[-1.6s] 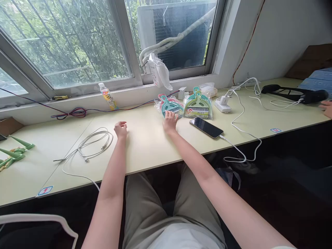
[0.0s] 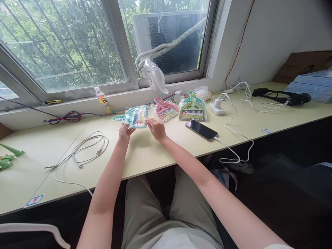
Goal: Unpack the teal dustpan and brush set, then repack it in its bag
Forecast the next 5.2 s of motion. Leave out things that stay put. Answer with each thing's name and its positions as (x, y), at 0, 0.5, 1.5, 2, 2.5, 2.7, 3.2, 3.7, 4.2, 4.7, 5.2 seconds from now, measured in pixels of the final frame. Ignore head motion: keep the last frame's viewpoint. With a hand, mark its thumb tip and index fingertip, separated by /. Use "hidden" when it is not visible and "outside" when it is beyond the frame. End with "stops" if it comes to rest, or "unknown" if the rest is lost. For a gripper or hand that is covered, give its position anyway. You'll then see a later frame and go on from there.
teal dustpan: (134, 117) (141, 118) (142, 124) (143, 121) (130, 127) (127, 128) (148, 120) (142, 131) (138, 140) (139, 140) (146, 146)
small teal brush: (136, 117) (143, 120) (145, 123) (145, 121) (132, 129) (129, 130) (150, 118) (165, 125) (173, 136) (166, 140) (154, 137)
clear plastic bag: (136, 116) (142, 118) (111, 125) (110, 129) stops
colorful paper label: (144, 116) (151, 122) (153, 122) (152, 122) (153, 127) (153, 132) stops
left hand: (130, 124)/(128, 121) (135, 124)/(133, 117) (112, 121)/(113, 121) (135, 117)/(129, 115) (119, 120)/(118, 120) (115, 122)/(115, 121) (147, 124)/(147, 118) unknown
right hand: (146, 123)/(144, 121) (152, 121)/(155, 118) (150, 120)/(155, 116) (151, 120)/(155, 116) (157, 127)/(153, 124) (159, 127)/(158, 119) (148, 122)/(149, 121) (157, 115)/(161, 115) (168, 130)/(171, 125) (162, 133)/(166, 129) (151, 129)/(155, 126)

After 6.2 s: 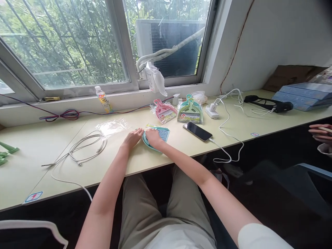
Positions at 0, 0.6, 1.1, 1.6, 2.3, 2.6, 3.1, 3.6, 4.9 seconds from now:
teal dustpan: (155, 137) (146, 133) (142, 116) (122, 121) (132, 122) (132, 123) (131, 123) (128, 122) (143, 119)
small teal brush: (160, 134) (148, 135) (145, 121) (126, 121) (135, 123) (134, 124) (134, 124) (131, 122) (146, 119)
colorful paper label: (152, 132) (152, 132) (152, 132) (152, 132) (152, 133) (151, 134) (155, 134) (149, 135) (156, 122)
left hand: (139, 136)/(145, 133) (135, 121)/(128, 117) (143, 121)/(139, 116) (122, 124)/(120, 123) (131, 124)/(125, 123) unknown
right hand: (149, 133)/(147, 134) (142, 124)/(143, 118) (152, 114)/(153, 108) (146, 133)/(147, 130) (146, 138)/(143, 130) (147, 137)/(146, 133) (154, 128)/(154, 128) (152, 135)/(149, 131) (151, 123)/(154, 120)

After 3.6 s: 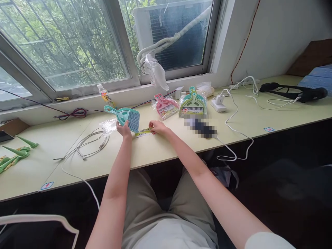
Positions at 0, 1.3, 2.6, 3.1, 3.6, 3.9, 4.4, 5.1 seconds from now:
teal dustpan: (127, 118) (141, 116) (142, 115) (143, 115) (144, 115) (144, 116) (143, 120) (142, 115)
small teal brush: (130, 119) (144, 115) (144, 114) (145, 114) (147, 114) (147, 115) (145, 119) (145, 114)
clear plastic bag: (108, 125) (108, 125) (108, 125) (108, 125) (108, 125) (121, 123) (119, 120) (122, 108)
colorful paper label: (143, 132) (151, 117) (150, 116) (151, 115) (152, 114) (152, 115) (150, 118) (150, 115)
left hand: (127, 121)/(123, 120) (146, 123)/(138, 116) (147, 123)/(137, 115) (146, 120)/(140, 116) (133, 123)/(130, 123) (132, 123)/(129, 123) (122, 127)/(122, 121) (129, 116)/(120, 113)
right hand: (152, 131)/(149, 128) (150, 119)/(154, 116) (152, 118)/(151, 117) (153, 118)/(152, 116) (154, 117)/(153, 116) (153, 118)/(153, 117) (152, 121)/(152, 120) (150, 118)/(151, 117)

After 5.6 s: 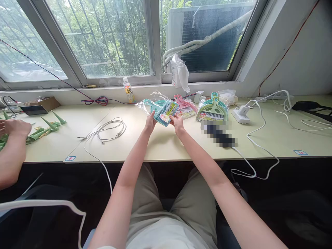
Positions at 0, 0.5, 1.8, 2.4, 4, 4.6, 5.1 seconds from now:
teal dustpan: (162, 111) (167, 108) (173, 110) (169, 110) stops
small teal brush: (164, 111) (169, 109) (174, 112) (171, 112) (169, 109) stops
clear plastic bag: (154, 104) (161, 106) (170, 107) (168, 108) (170, 107) stops
colorful paper label: (169, 112) (173, 112) (176, 117) (173, 117) (172, 112) stops
left hand: (156, 110)/(157, 109) (160, 111)/(165, 111) (168, 117)/(170, 117) (168, 119)/(168, 116) (167, 116)/(168, 113) (169, 119)/(169, 115) (167, 119)/(163, 114)
right hand: (169, 116)/(170, 114) (172, 115)/(176, 113) (178, 115)/(184, 113) (174, 115)/(188, 112) (176, 110)/(192, 106) stops

